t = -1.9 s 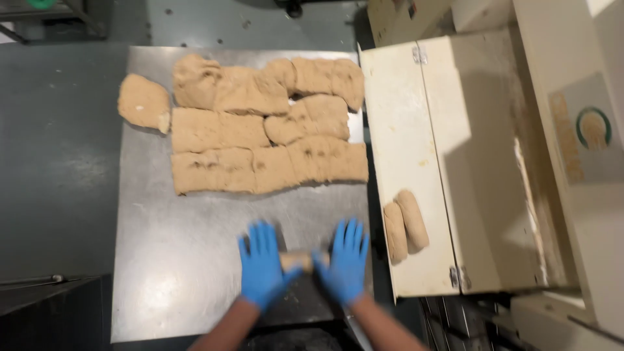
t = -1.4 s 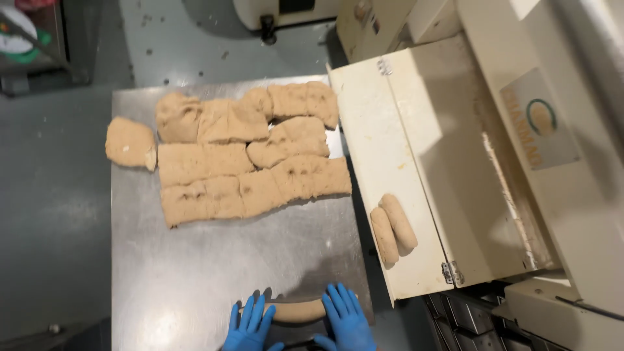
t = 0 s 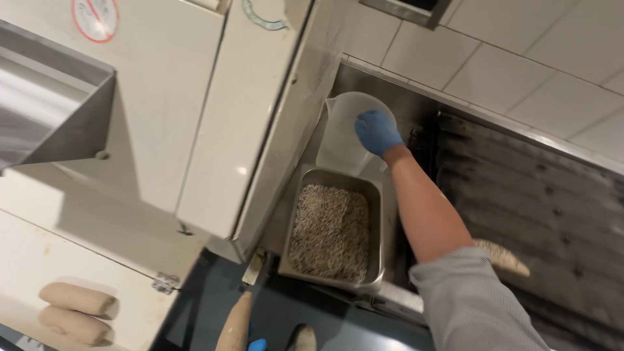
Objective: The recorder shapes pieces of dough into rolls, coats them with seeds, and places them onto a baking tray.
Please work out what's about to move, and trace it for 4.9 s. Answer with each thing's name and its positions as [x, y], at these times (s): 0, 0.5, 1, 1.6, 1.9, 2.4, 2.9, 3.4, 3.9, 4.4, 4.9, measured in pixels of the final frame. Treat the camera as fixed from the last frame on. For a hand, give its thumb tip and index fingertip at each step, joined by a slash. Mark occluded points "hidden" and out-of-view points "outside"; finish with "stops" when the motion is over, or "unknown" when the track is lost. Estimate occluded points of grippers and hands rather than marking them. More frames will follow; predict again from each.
tapered dough roll: hidden [300, 291] [360, 252] [344, 225] [333, 229] [540, 304] [606, 301] [614, 304] stops
tapered dough roll: hidden hidden hidden hidden hidden hidden hidden hidden [56, 337] [73, 279] outside
right hand: [358, 122]/[358, 119] [343, 141]/[349, 146] [370, 250]/[360, 199] [438, 295]/[446, 261] [500, 332]/[516, 299] [566, 318]/[594, 287] [620, 322]/[621, 296] [597, 308]/[614, 294] [290, 340]/[284, 330] [85, 268]/[110, 249] outside

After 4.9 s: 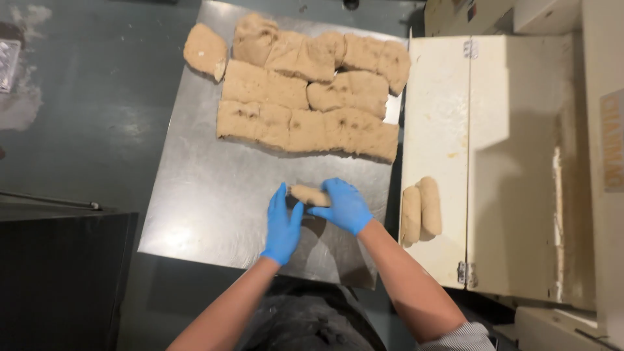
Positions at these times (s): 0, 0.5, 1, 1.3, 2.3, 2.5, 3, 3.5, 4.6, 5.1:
tapered dough roll: [312, 196] [313, 206] [304, 242] [313, 203] [311, 259] [325, 221] [402, 305] outside outside outside
left hand: [303, 211]/[288, 191] [308, 187]/[304, 197] [298, 268]/[303, 239] [310, 181]/[284, 158] [288, 293]/[296, 260] [315, 239]/[316, 198] [370, 257]/[378, 271] outside outside outside
right hand: [312, 211]/[324, 190] [336, 196]/[337, 207] [304, 268]/[324, 239] [330, 182]/[361, 169] [314, 281]/[329, 251] [333, 214]/[356, 191] outside outside outside outside

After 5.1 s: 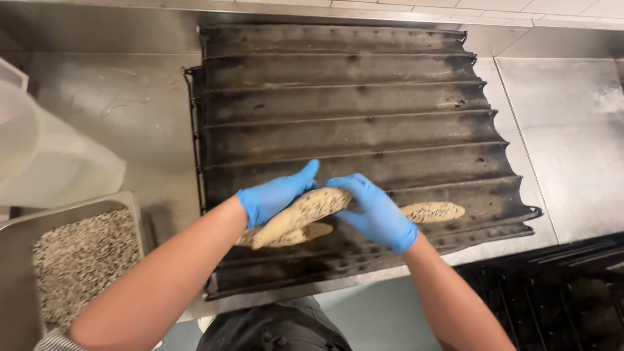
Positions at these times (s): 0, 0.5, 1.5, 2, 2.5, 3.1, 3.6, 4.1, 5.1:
tapered dough roll: [302, 214] [356, 173] hidden hidden hidden hidden hidden hidden hidden
left hand: [319, 168]/[333, 198] [329, 187]/[340, 167] outside outside outside outside outside outside outside
right hand: [336, 216]/[329, 185] [370, 183]/[364, 162] outside outside outside outside outside outside outside

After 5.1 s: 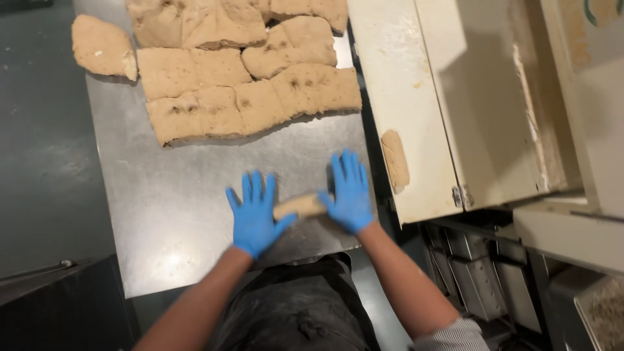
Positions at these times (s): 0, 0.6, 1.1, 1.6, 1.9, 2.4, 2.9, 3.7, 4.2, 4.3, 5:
tapered dough roll: [300, 207] [343, 231] [496, 308] outside outside outside outside outside outside outside outside
left hand: [294, 220]/[277, 176] [330, 205]/[340, 211] unknown
right hand: [321, 191]/[337, 155] [612, 314]/outside outside outside outside outside outside outside outside outside outside

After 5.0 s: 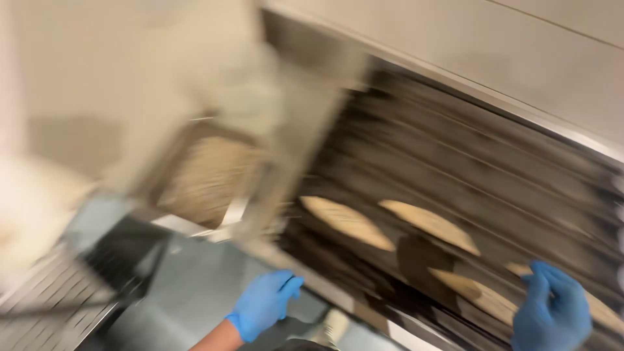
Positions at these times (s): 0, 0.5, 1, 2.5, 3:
tapered dough roll: outside outside [21, 222] outside outside
left hand: [301, 282]/[294, 300] outside outside outside outside
right hand: [534, 274]/[534, 271] [93, 243]/[96, 246] [17, 216]/[47, 213] outside outside

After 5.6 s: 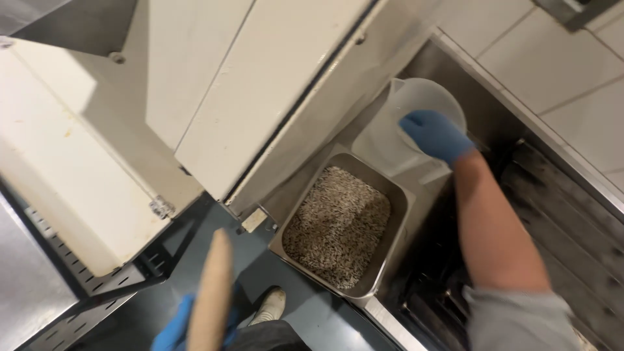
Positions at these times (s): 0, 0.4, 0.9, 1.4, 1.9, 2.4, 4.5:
tapered dough roll: hidden [338, 299] [359, 220] [355, 232] [516, 291] [521, 250] hidden
right hand: [404, 124]/[403, 124] [366, 342]/[369, 265] outside/[389, 321] outside [542, 314]/[572, 281] [532, 268]/[537, 250] outside

